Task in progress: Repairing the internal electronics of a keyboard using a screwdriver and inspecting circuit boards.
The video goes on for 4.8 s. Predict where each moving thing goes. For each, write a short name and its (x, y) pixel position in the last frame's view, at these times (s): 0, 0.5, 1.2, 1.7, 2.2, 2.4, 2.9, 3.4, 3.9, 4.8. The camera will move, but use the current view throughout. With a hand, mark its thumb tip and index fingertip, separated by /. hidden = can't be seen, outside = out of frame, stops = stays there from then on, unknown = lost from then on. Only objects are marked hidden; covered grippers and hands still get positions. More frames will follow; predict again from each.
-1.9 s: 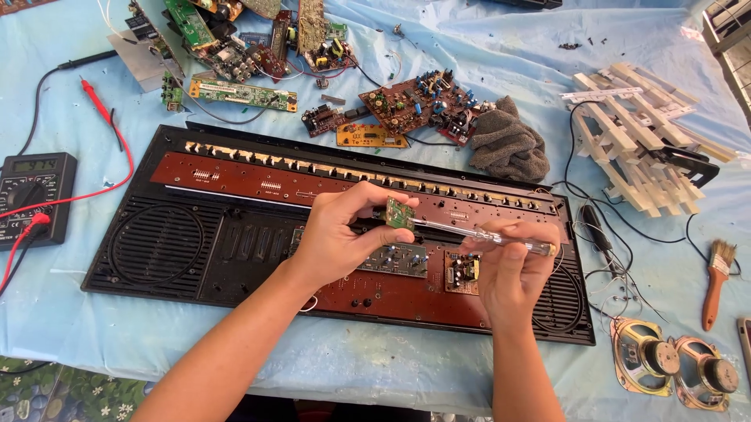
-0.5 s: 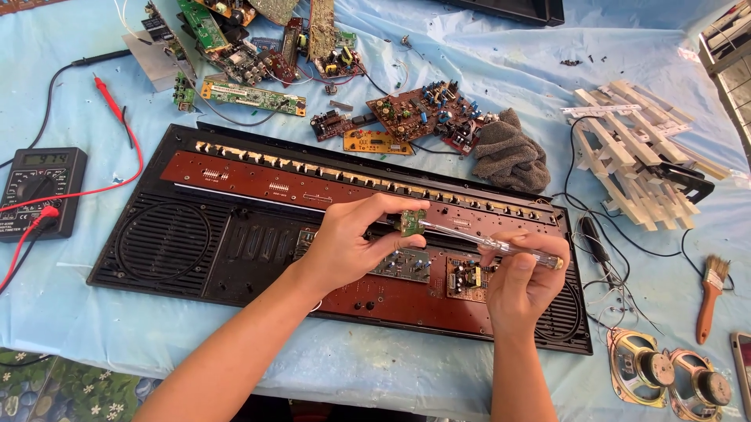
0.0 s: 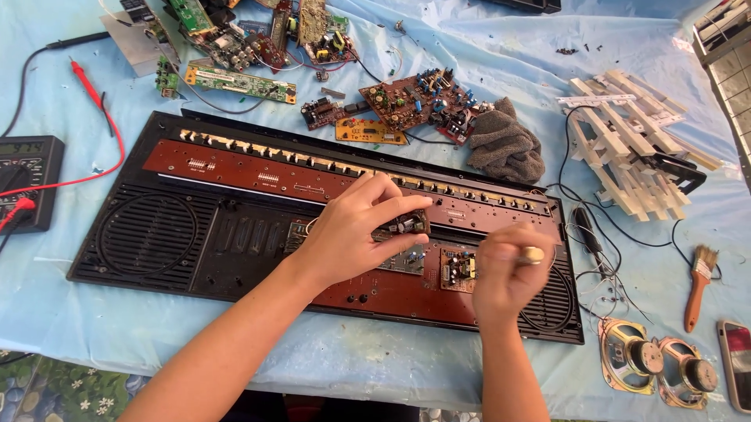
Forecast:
small circuit board with black capacitor: (408, 224) (421, 227) (426, 230) (428, 234) (411, 218) (400, 213) (333, 205) (332, 231) (333, 236) (335, 237)
clear-handled screwdriver: (523, 254) (467, 255) (472, 262) (472, 266) (543, 251) (491, 249) (442, 251) (399, 261) (391, 261) (389, 261)
left hand: (426, 234)/(427, 204) (422, 235)/(422, 214) (420, 223)/(421, 212) (420, 232)/(426, 213) (398, 215)/(418, 199) (391, 220)/(405, 196) (339, 219)/(347, 185) (344, 240)/(358, 211) (346, 263)/(353, 225) (351, 259)/(356, 230)
right hand: (513, 245)/(507, 242) (424, 236)/(446, 228) (445, 234)/(447, 227) (437, 238)/(444, 238) (568, 268)/(553, 245) (486, 254)/(501, 247) (458, 261)/(454, 244) (400, 265)/(407, 249) (396, 261)/(397, 253) (393, 272)/(394, 253)

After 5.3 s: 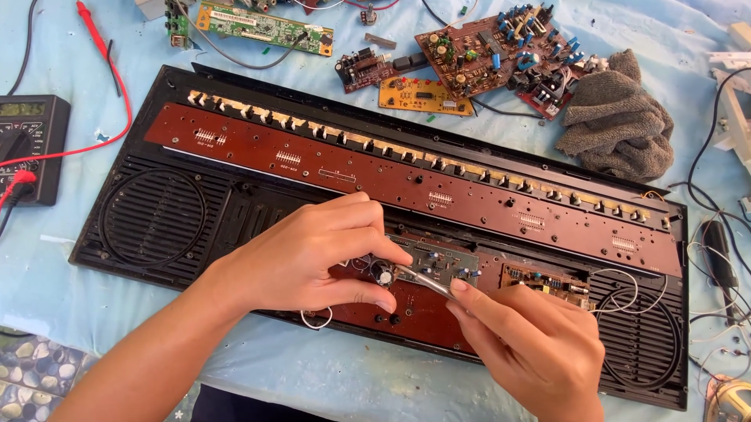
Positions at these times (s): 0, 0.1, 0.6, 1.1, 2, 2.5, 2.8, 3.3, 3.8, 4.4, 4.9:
small circuit board with black capacitor: (378, 271) (379, 271) (376, 269) (380, 279) (384, 267) (387, 269) (391, 265) (392, 261) (372, 267) (377, 277) (379, 267)
left hand: (394, 308)/(407, 264) (397, 309)/(408, 264) (392, 306)/(401, 258) (397, 319)/(406, 266) (401, 287)/(394, 244) (403, 290)/(394, 247) (405, 279)/(390, 241) (404, 275)/(391, 239) (397, 302)/(399, 240) (403, 306)/(406, 253) (407, 291)/(402, 240)
right hand: (456, 299)/(458, 283) (459, 299)/(460, 285) (456, 300)/(458, 288) (456, 305)/(464, 292) (453, 291)/(456, 276) (454, 285)/(457, 276) (455, 282)/(453, 273) (455, 279)/(454, 278) (451, 304)/(454, 281) (458, 283)/(457, 268) (450, 283)/(450, 269)

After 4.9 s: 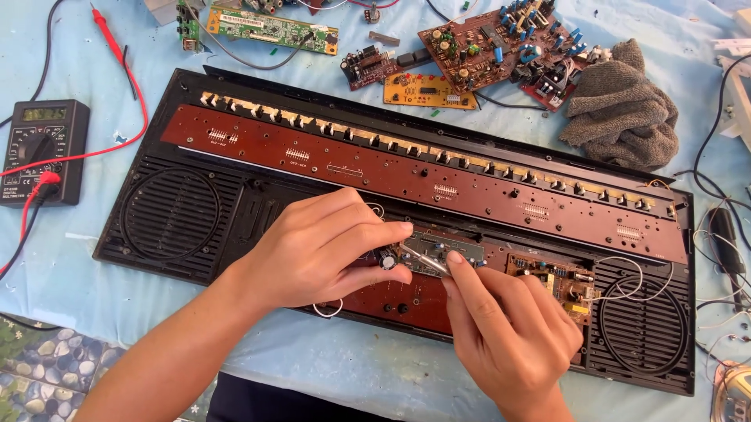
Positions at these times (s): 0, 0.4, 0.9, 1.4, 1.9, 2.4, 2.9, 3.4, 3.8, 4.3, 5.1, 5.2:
small circuit board with black capacitor: (383, 256) (386, 257) (389, 255) (388, 260) (387, 278) (420, 317) (471, 342) hidden hidden hidden hidden hidden
clear-handled screwdriver: (442, 268) (443, 272) (447, 272) (445, 278) (488, 286) (480, 306) (558, 304) (662, 186) (560, 186) (478, 215) (458, 217) (444, 210)
left hand: (410, 278)/(404, 230) (414, 278)/(409, 230) (414, 283)/(412, 235) (415, 285)/(413, 237) (415, 314)/(420, 251) (436, 354)/(436, 291) (442, 365)/(487, 289) unknown
right hand: (452, 271)/(452, 257) (448, 274)/(453, 261) (452, 271)/(457, 266) (448, 284)/(455, 267) (479, 288)/(469, 272) (451, 303)/(455, 322) (512, 302)/(499, 321) unknown

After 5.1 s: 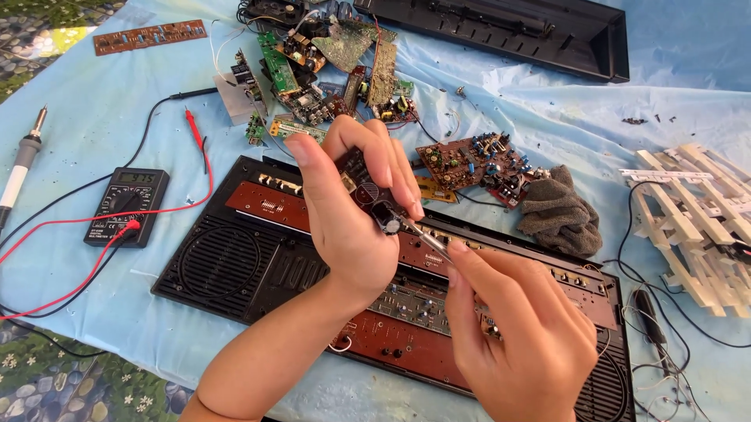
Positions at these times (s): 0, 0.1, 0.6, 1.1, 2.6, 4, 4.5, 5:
small circuit board with black capacitor: (368, 191) (369, 188) (370, 177) (379, 182) (418, 184) (438, 189) (434, 192) (439, 197)
clear-handled screwdriver: (448, 253) (442, 250) (426, 235) (432, 240) (480, 242) (495, 231) (483, 234) (477, 240)
left hand: (297, 145)/(382, 181) (300, 144)/(381, 176) (308, 137)/(377, 167) (318, 139)/(386, 177) (391, 111)/(438, 180) (434, 115)/(464, 191) (422, 115)/(458, 201) (442, 126)/(458, 203)
right hand: (460, 259)/(453, 249) (450, 257)/(449, 250) (435, 253)/(433, 237) (441, 258)/(441, 239) (496, 241)/(484, 238) (506, 222)/(495, 226) (504, 229)/(482, 231) (489, 229)/(478, 240)

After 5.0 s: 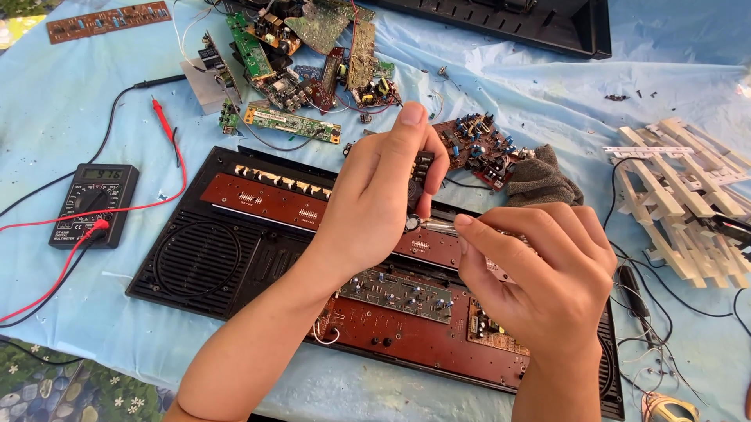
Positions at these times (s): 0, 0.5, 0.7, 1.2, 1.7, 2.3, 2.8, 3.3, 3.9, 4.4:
small circuit board with black capacitor: (418, 188) (409, 180) (374, 163) (416, 196) (419, 200) (412, 199) (414, 198) (423, 199) (436, 199) (444, 203)
clear-handled screwdriver: (460, 230) (418, 256) (408, 257) (468, 236) (468, 244) (464, 247) (555, 258) (472, 297) (452, 307) (465, 314)
left hand: (416, 111)/(439, 193) (397, 100)/(430, 180) (359, 78)/(399, 163) (418, 112)/(440, 199) (422, 117)/(442, 207) (398, 121)/(439, 202) (381, 127)/(438, 193) (394, 139)/(448, 198) (416, 132)/(456, 199) (415, 140)/(456, 211)
right hand: (473, 218)/(461, 229) (422, 241)/(439, 275) (414, 249)/(420, 256) (489, 227)/(479, 239) (479, 230)/(472, 247) (476, 234)/(468, 247) (501, 238)/(498, 232) (449, 231)/(446, 237) (446, 236)/(449, 243) (453, 236)/(456, 246)

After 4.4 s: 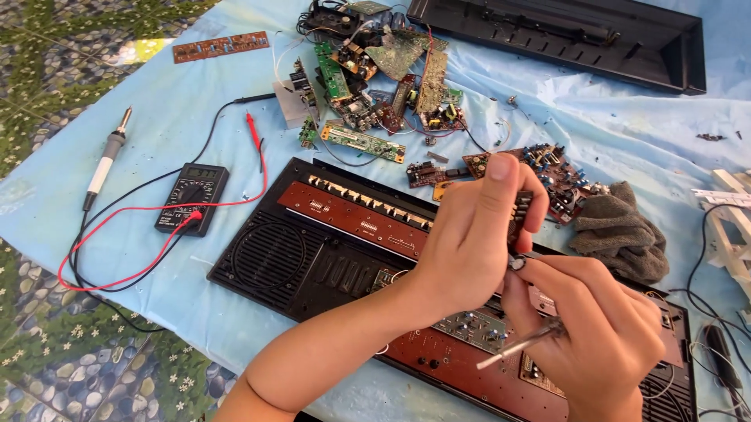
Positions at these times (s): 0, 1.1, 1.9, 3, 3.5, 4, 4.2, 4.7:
small circuit board with black capacitor: (518, 225) (486, 256) (417, 265) (434, 254) (469, 242) (488, 250) (491, 250) (498, 254)
clear-handled screwdriver: (528, 341) (591, 309) (512, 294) (516, 303) (568, 356) (527, 377) (526, 378) (545, 365)
left hand: (503, 161)/(531, 234) (419, 224)/(508, 256) (308, 251)/(431, 258) (338, 215)/(448, 248) (392, 204)/(481, 227) (437, 227)/(507, 243) (442, 226)/(511, 242) (456, 229)/(518, 248)
right hand: (521, 260)/(523, 271) (535, 326)/(561, 296) (515, 295)/(524, 289) (522, 303)/(529, 301) (502, 286)/(514, 272) (518, 285)/(514, 278) (521, 286)/(514, 282) (525, 278)/(521, 282)

